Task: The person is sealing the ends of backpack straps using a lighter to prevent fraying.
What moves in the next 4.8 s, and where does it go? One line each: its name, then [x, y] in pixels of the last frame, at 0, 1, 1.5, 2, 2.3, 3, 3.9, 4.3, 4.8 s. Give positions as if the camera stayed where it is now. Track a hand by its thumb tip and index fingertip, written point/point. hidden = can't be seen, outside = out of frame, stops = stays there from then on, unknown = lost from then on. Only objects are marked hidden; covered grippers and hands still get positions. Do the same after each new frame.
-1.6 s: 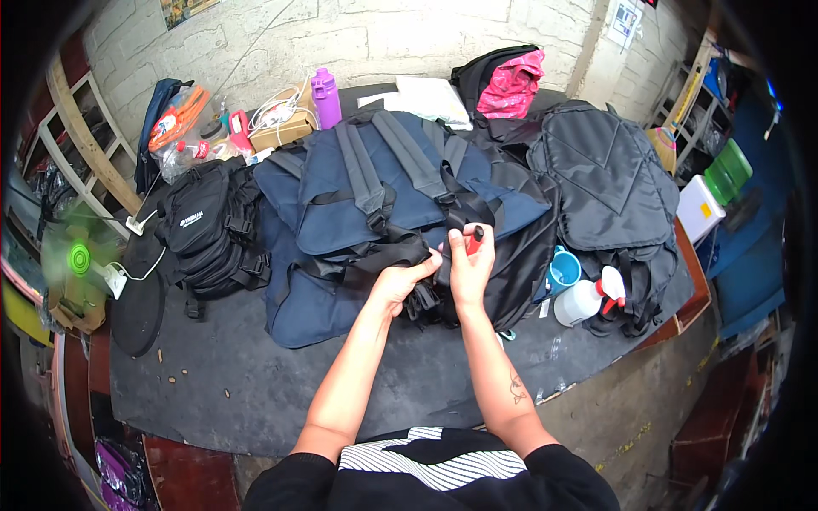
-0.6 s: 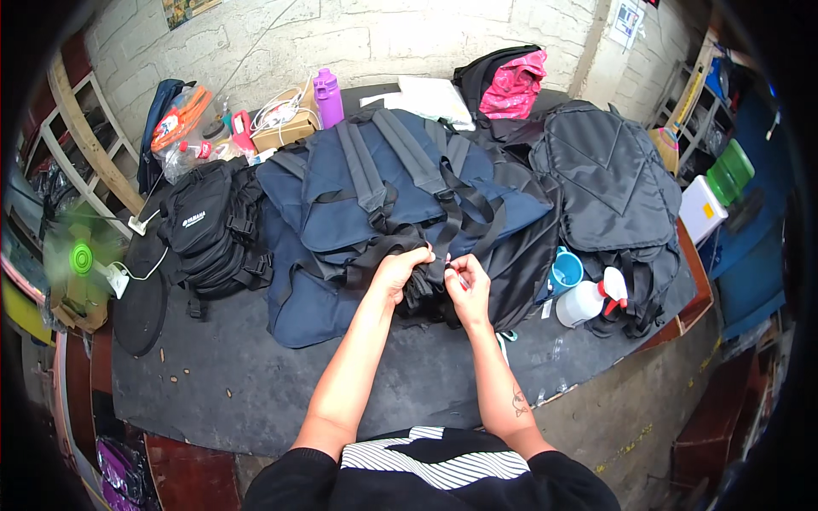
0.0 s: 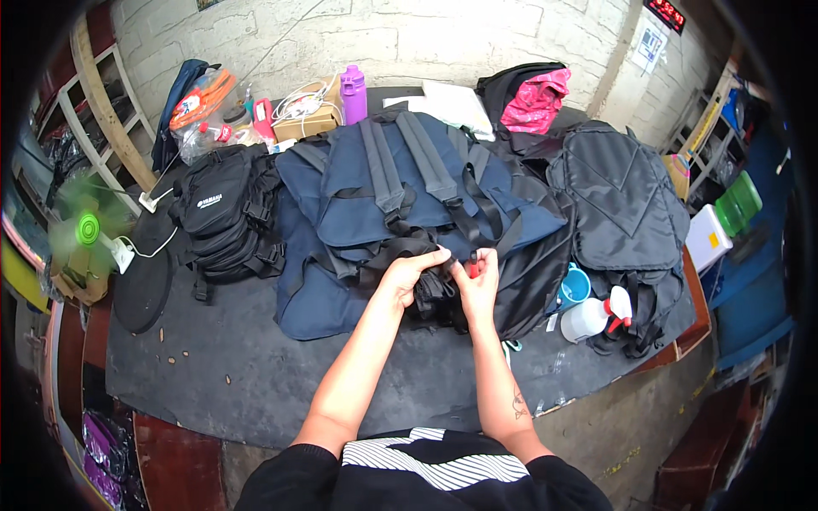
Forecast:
left hand: [443, 252]/[447, 254] [447, 260]/[451, 248] [428, 269]/[442, 255] [437, 259]/[437, 258] [435, 255]/[435, 258] [443, 257]/[443, 257] stops
right hand: [452, 261]/[471, 259] [470, 266]/[476, 268] [448, 273]/[457, 277] [452, 260]/[456, 264] [454, 272]/[457, 274] [455, 272]/[461, 271] [454, 265]/[458, 268] [449, 256]/[462, 253] [453, 265]/[464, 265]

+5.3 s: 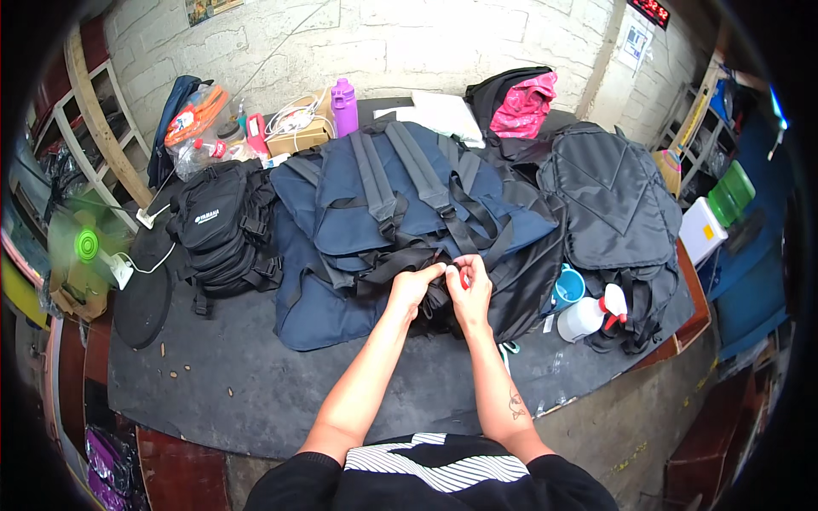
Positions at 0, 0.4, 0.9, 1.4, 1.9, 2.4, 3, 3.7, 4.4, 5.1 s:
red lighter: [463, 277] [383, 275] [451, 270] [494, 262] [466, 280] [462, 281] [459, 285] [459, 280] [457, 280] [485, 270]
bunch of black backpack straps: [431, 284] [407, 252] [417, 292] [419, 289] [425, 286] [423, 288] [421, 288] [418, 281] [419, 282] [428, 285]
left hand: [441, 266]/[443, 267] [412, 267]/[433, 255] [408, 278]/[419, 274] [432, 273]/[436, 272] [437, 264]/[446, 265] [434, 267]/[444, 265] [433, 268]/[443, 266] [434, 262]/[448, 258] [436, 262]/[441, 260] [442, 254]/[447, 264]
right hand: [452, 269]/[463, 269] [377, 268]/[384, 260] [431, 277]/[431, 277] [468, 260]/[475, 259] [456, 273]/[460, 276] [449, 279]/[457, 277] [447, 280]/[455, 276] [446, 276]/[459, 271] [445, 278]/[459, 273] [468, 261]/[470, 264]

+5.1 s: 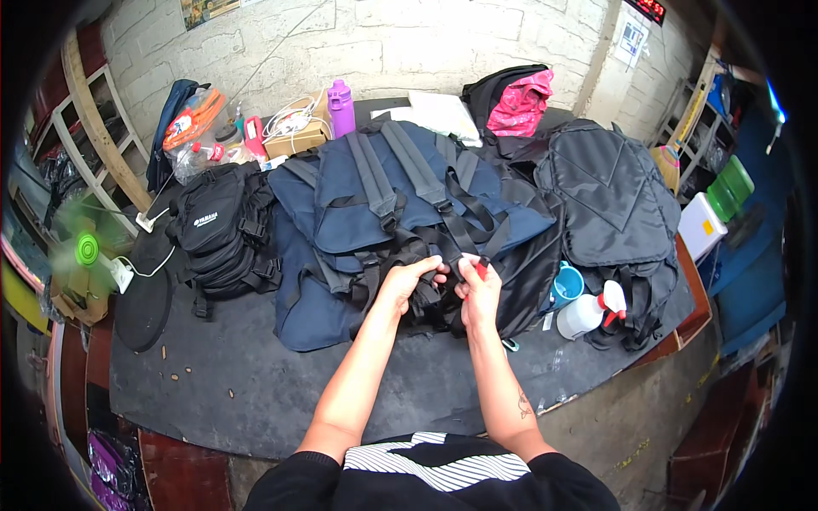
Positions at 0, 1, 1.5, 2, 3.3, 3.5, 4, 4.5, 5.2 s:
red lighter: [481, 268] [458, 281] [458, 281] hidden [455, 281] [454, 281] [453, 281] [451, 280] [475, 270]
left hand: [438, 254]/[443, 263] [434, 264]/[442, 266] [435, 262]/[441, 267] [413, 257]/[421, 266] [429, 256]/[438, 258] [429, 256]/[437, 257] [429, 257]/[436, 258] [431, 257]/[438, 258] [432, 252]/[441, 259]
right hand: [464, 260]/[466, 262] [446, 280]/[455, 275] [443, 281]/[455, 272] [459, 269]/[467, 268] [439, 276]/[450, 272] [439, 275]/[450, 272] [439, 278]/[451, 272] [438, 278]/[451, 272] [454, 266]/[456, 268]

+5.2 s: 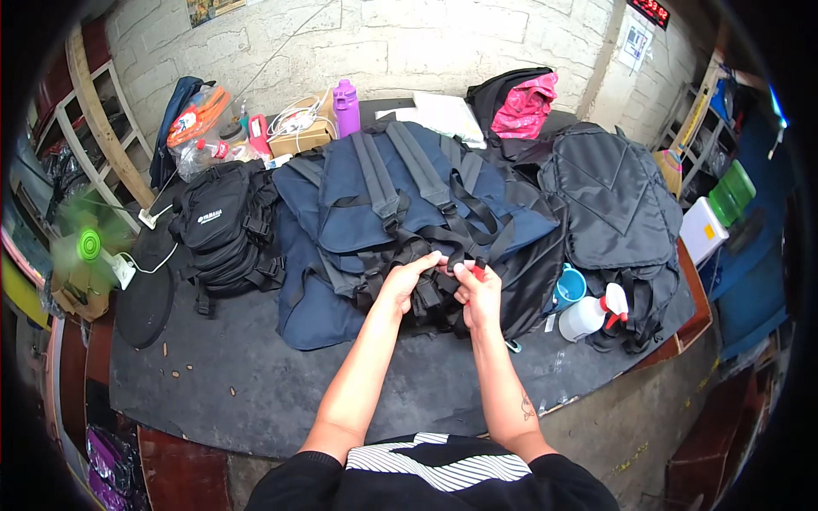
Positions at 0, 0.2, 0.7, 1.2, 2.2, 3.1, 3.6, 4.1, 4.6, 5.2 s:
red lighter: [478, 271] [461, 279] [462, 279] [460, 279] [457, 278] [455, 282] [459, 278] [467, 272] [459, 280] [463, 281]
left hand: [436, 252]/[445, 260] [439, 259]/[442, 262] [437, 265]/[439, 264] [433, 267]/[434, 264] [422, 264]/[437, 260] [432, 257]/[443, 252] [436, 258]/[442, 255] stops
right hand: [457, 267]/[460, 268] [447, 276]/[455, 277] [452, 273]/[461, 273] [451, 276]/[460, 272] [441, 281]/[448, 285] [443, 276]/[447, 275] [446, 274]/[448, 274] [447, 268]/[455, 271] [449, 272]/[459, 271] [450, 274]/[461, 272]

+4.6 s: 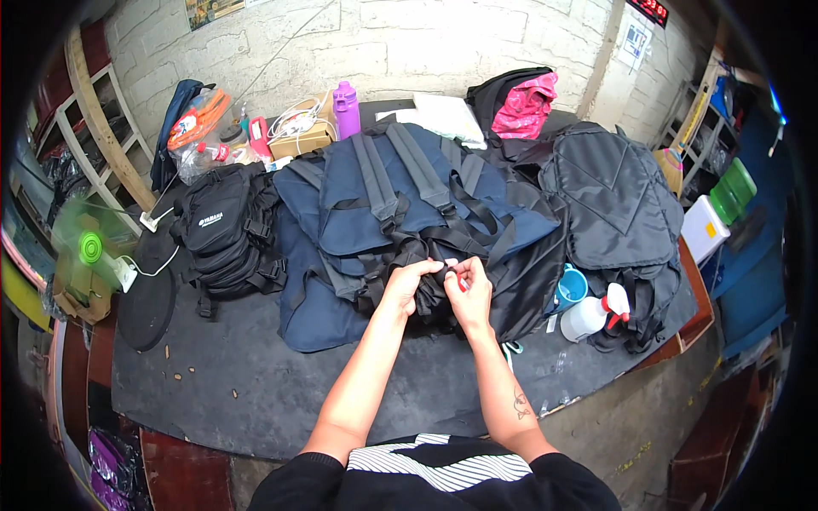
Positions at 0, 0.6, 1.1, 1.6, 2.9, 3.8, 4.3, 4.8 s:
left hand: [438, 263]/[447, 261] [439, 263]/[447, 263] [435, 263]/[441, 263] [413, 261]/[447, 249] [432, 260]/[442, 261] [428, 252]/[439, 260] [428, 256]/[439, 256] [427, 261]/[433, 261]

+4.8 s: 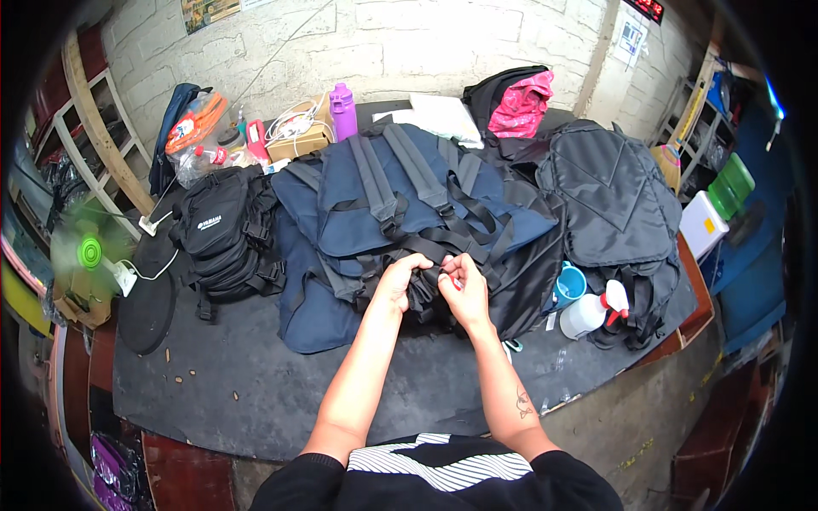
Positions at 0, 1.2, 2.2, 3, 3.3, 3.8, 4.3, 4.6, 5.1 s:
red lighter: [455, 278] [465, 252] [490, 257] [488, 269] [466, 283] [461, 279] [462, 282] [445, 323] [455, 292]
left hand: [425, 260]/[431, 261] [431, 267]/[436, 264] [428, 262]/[447, 263] [438, 281]/[444, 284] [433, 256]/[440, 269] [436, 264]/[448, 267] stops
right hand: [442, 276]/[451, 271] [450, 248]/[451, 254] [470, 253]/[478, 259] [470, 260]/[469, 263] [446, 276]/[452, 278] [447, 273]/[448, 275] [444, 281]/[447, 282] [434, 336]/[442, 330] [442, 287]/[447, 283]

